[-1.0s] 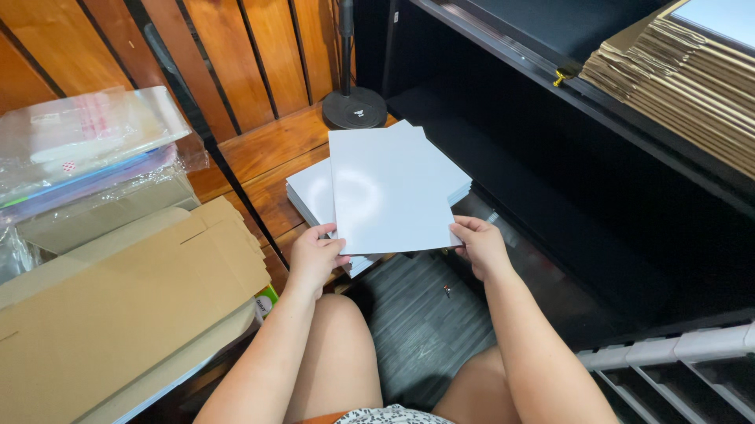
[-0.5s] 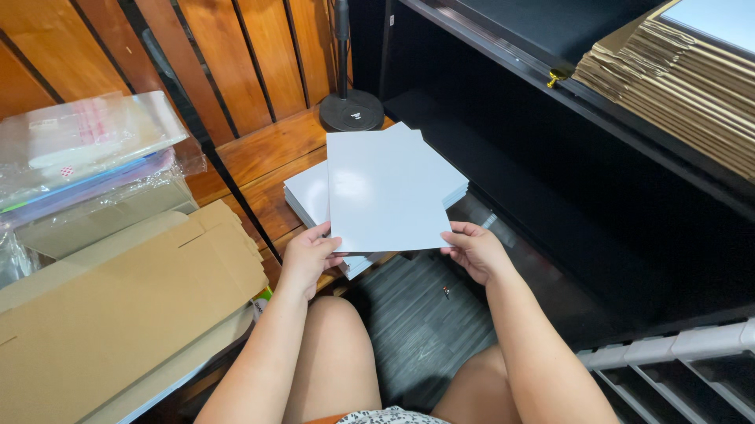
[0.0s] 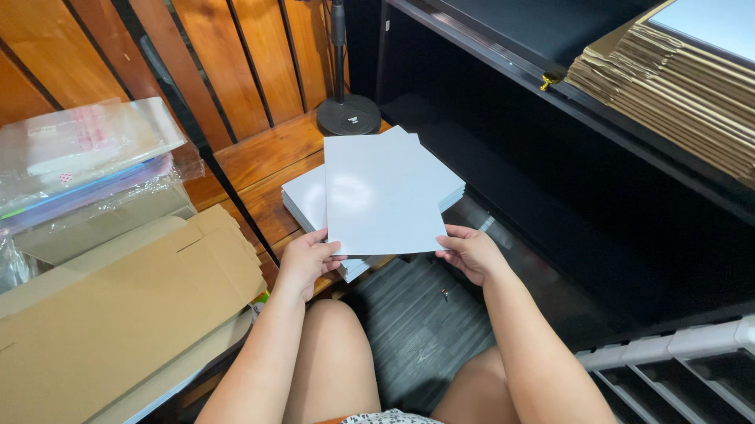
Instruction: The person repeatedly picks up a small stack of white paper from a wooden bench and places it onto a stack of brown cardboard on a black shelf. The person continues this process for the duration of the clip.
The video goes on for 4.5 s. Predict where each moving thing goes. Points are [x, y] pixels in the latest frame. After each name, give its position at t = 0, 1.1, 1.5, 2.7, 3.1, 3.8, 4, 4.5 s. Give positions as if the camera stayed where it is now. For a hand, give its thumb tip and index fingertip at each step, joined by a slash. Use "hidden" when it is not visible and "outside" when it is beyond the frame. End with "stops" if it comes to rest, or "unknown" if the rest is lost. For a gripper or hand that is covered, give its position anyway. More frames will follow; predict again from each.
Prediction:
thin stack of white paper: [381, 192] [491, 54] outside outside stops
left hand: [339, 244]/[327, 232] [413, 119]/[406, 73] [570, 15]/outside [728, 4]/outside [717, 8]/outside [705, 13]/[701, 2] [694, 17]/[681, 10] [706, 14]/[692, 16]
right hand: [436, 239]/[438, 227] [606, 152]/[610, 113] outside outside outside outside outside outside

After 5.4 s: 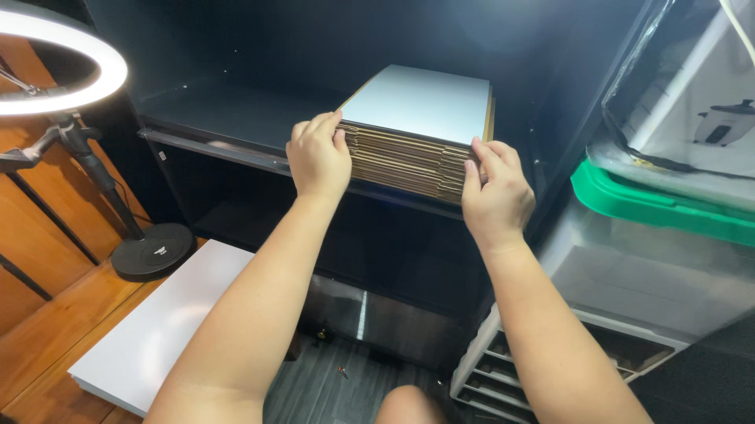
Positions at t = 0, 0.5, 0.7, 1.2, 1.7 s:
left hand: [340, 133]/[339, 116] [342, 165]/[337, 120] [334, 189]/[326, 147] [185, 364]/[168, 346] [185, 393]/[166, 381]
right hand: [470, 162]/[473, 142] [459, 179]/[476, 144] [433, 195]/[463, 150] [340, 263]/[341, 251] [245, 363]/[237, 342]

